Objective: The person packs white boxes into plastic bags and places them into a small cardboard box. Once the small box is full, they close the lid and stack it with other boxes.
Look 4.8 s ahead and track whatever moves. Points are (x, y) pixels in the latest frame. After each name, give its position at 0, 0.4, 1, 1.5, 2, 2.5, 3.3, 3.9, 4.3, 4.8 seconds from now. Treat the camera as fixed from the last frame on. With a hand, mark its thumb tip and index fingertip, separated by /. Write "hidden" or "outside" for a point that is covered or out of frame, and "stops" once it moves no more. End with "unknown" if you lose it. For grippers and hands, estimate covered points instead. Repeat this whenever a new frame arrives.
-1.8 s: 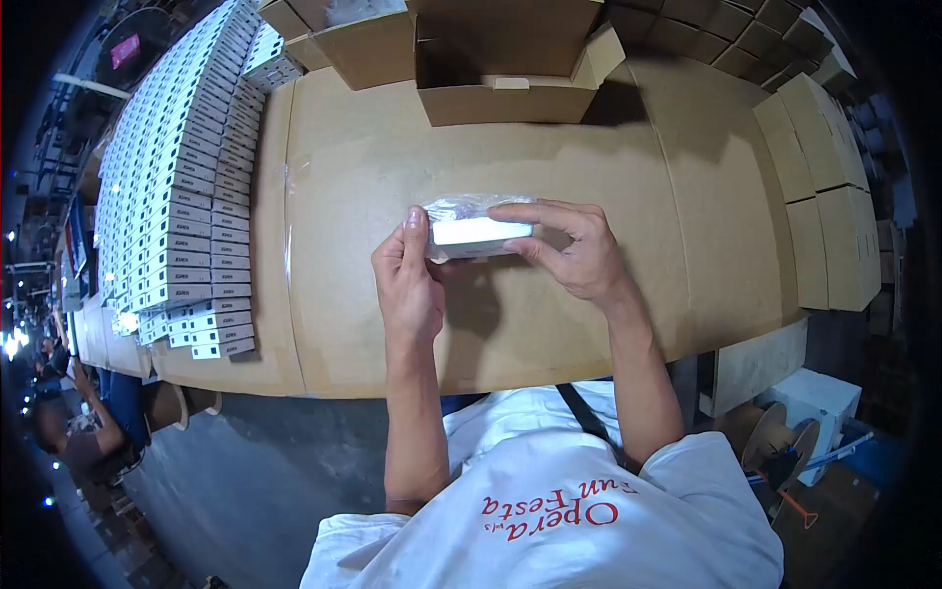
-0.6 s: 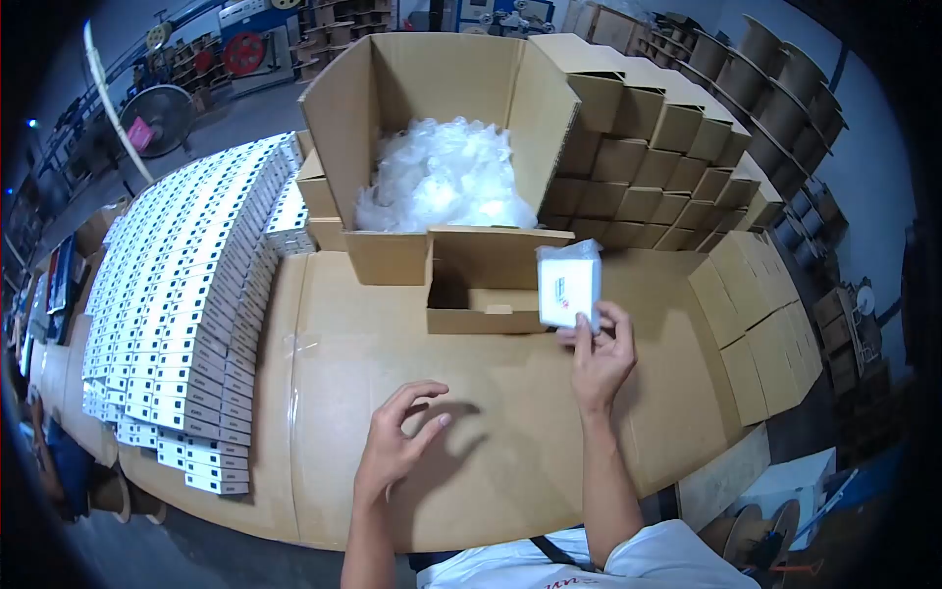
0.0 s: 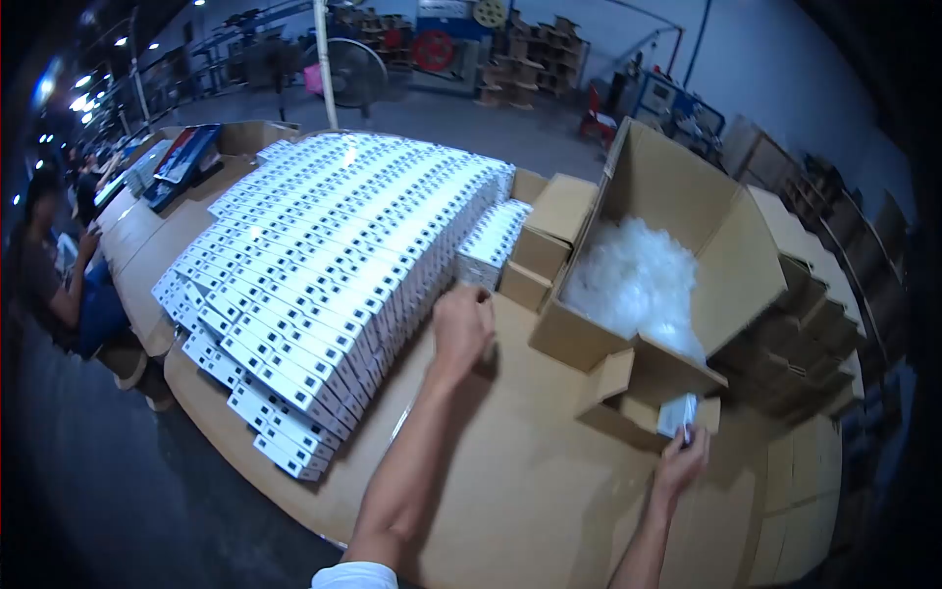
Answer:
white square box with logo: hidden (476, 254) (545, 365) (679, 416) (721, 364) (701, 278) (687, 423) (653, 475) (655, 480) (637, 509)
clear plastic bag: hidden hidden hidden hidden (661, 220) (678, 279) (643, 440) (624, 494) (627, 498) (611, 513)
left hand: (487, 304)/(482, 294) (486, 275)/(488, 258) (525, 392)/(540, 377) (654, 284)/(654, 260) (652, 230)/(653, 232) (656, 292)/(661, 293) (631, 401)/(631, 407) (610, 474)/(626, 468) (616, 481)/(633, 478) (633, 465)/(621, 465)
right hand: (683, 430)/(689, 426) (685, 429)/(688, 421) (653, 459)/(651, 422) (677, 435)/(669, 429) (716, 385)/(710, 373) (688, 285)/(685, 285) (671, 441)/(661, 438) (635, 495)/(631, 491) (636, 496)/(636, 493) (623, 528)/(629, 528)

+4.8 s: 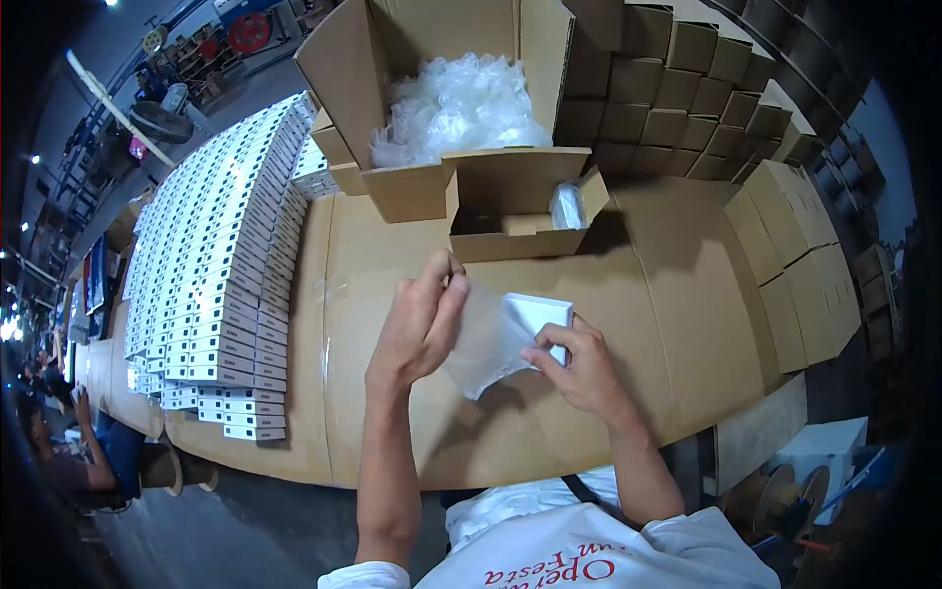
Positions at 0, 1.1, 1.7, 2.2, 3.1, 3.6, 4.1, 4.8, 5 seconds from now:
white square box with logo: (536, 328) (579, 297) (511, 324) (504, 324) (497, 335) (500, 346) stops
clear plastic bag: (486, 343) (501, 375) (515, 376) (509, 384) (497, 348) (495, 345) (497, 337) (493, 332) (501, 338)
left hand: (459, 281)/(452, 287) (504, 383)/(490, 359) (518, 377)/(500, 348) (485, 362)/(484, 340) (433, 340)/(440, 305) (436, 334)/(442, 295) (473, 340)/(458, 302) (458, 322)/(480, 325) (449, 326)/(480, 322)
right hand: (528, 356)/(539, 353) (602, 311)/(636, 249) (558, 327)/(521, 321) (551, 306)/(497, 310) (543, 334)/(545, 326) (542, 358)/(543, 341) (520, 352)/(523, 317) (523, 349)/(510, 331) (524, 350)/(513, 323)

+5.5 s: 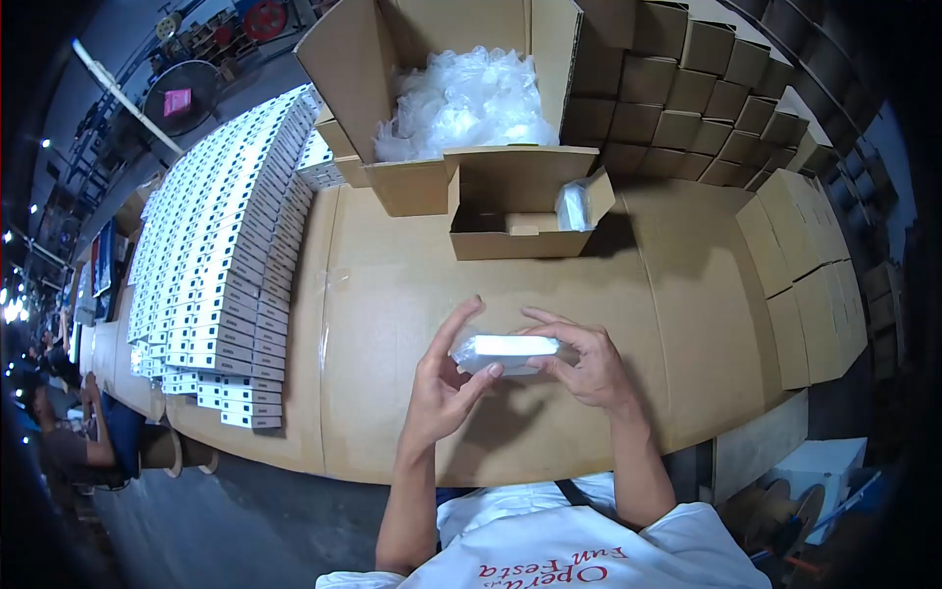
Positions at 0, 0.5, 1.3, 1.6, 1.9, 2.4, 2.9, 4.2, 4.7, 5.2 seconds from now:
white square box with logo: (511, 352) (510, 353) (564, 197) (559, 202) (566, 208) (559, 211) (568, 207) stops
clear plastic bag: (502, 353) (506, 356) (563, 189) (557, 199) (565, 204) (559, 208) (568, 204) stops
white square box with logo: hidden hidden hidden hidden (306, 160) (313, 183) (401, 238) (524, 135) (541, 298) (543, 328)
clear plastic bag: hidden hidden hidden hidden hidden hidden hidden (455, 142) (477, 313) (505, 353)
left hand: (497, 363)/(477, 303) (497, 360)/(499, 338) (295, 218)/(295, 208) (306, 187)/(298, 170) (318, 173)/(306, 154) (313, 192)/(310, 179) (394, 281)/(392, 272) (418, 131)/(414, 133) (421, 296)/(380, 276) (502, 340)/(501, 318)
right hand: (530, 367)/(523, 340) (545, 364)/(545, 348) (574, 224)/(582, 205) (578, 213)/(579, 200) (581, 218)/(584, 209) (574, 217)/(577, 216) (432, 280)/(434, 233) (493, 163)/(502, 178) (518, 331)/(522, 331) (525, 370)/(531, 362)

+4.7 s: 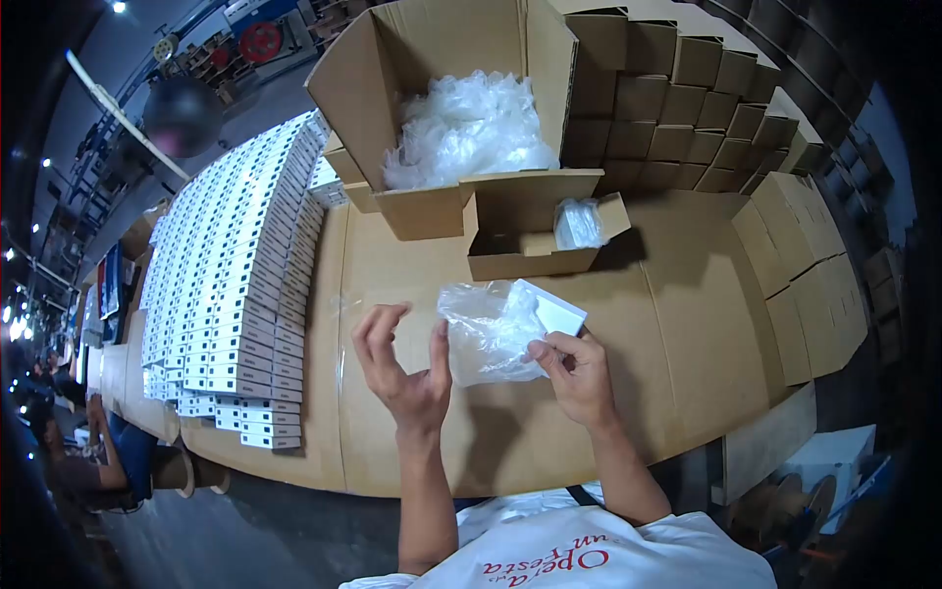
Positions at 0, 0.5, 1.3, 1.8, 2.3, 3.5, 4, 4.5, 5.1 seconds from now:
white square box with logo: (549, 317) (552, 344) (579, 335) (578, 340) (569, 314) (514, 320) (503, 336) (504, 350) (509, 357)
clear plastic bag: (490, 333) (518, 369) (520, 351) (523, 363) (526, 376) (512, 370) (511, 379) (507, 381) (506, 357)
left hand: (439, 321)/(402, 304) (515, 357)/(514, 337) (456, 322)/(413, 285) (535, 385)/(500, 339) (531, 394)/(502, 351) (521, 385)/(493, 347) (465, 355)/(479, 339) (460, 355)/(476, 347) (463, 348)/(467, 343)
right hand: (529, 348)/(533, 348) (537, 384)/(542, 376) (553, 380)/(567, 372) (564, 384)/(566, 370) (597, 331)/(595, 282) (593, 305)/(512, 313) (545, 344)/(541, 314) (543, 339)/(537, 335) (550, 344)/(545, 344)

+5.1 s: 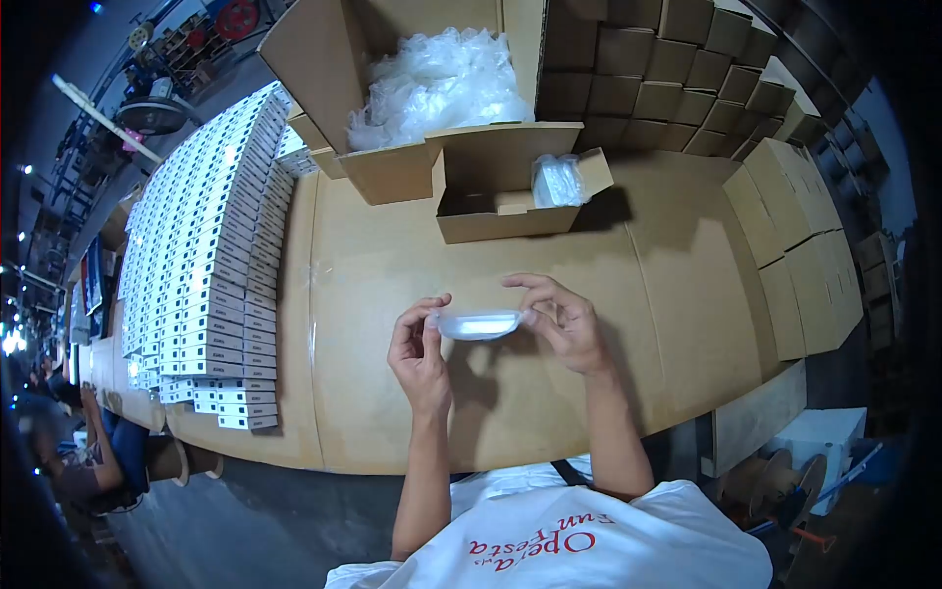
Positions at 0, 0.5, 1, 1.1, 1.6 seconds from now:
left hand: (430, 315)/(434, 310) (429, 318)/(418, 290) (457, 328)/(466, 321) (451, 328)/(462, 322) (429, 324)/(450, 324)
right hand: (525, 310)/(519, 309) (501, 332)/(505, 296) (502, 332)/(496, 325) (513, 322)/(506, 317) (499, 351)/(490, 323)

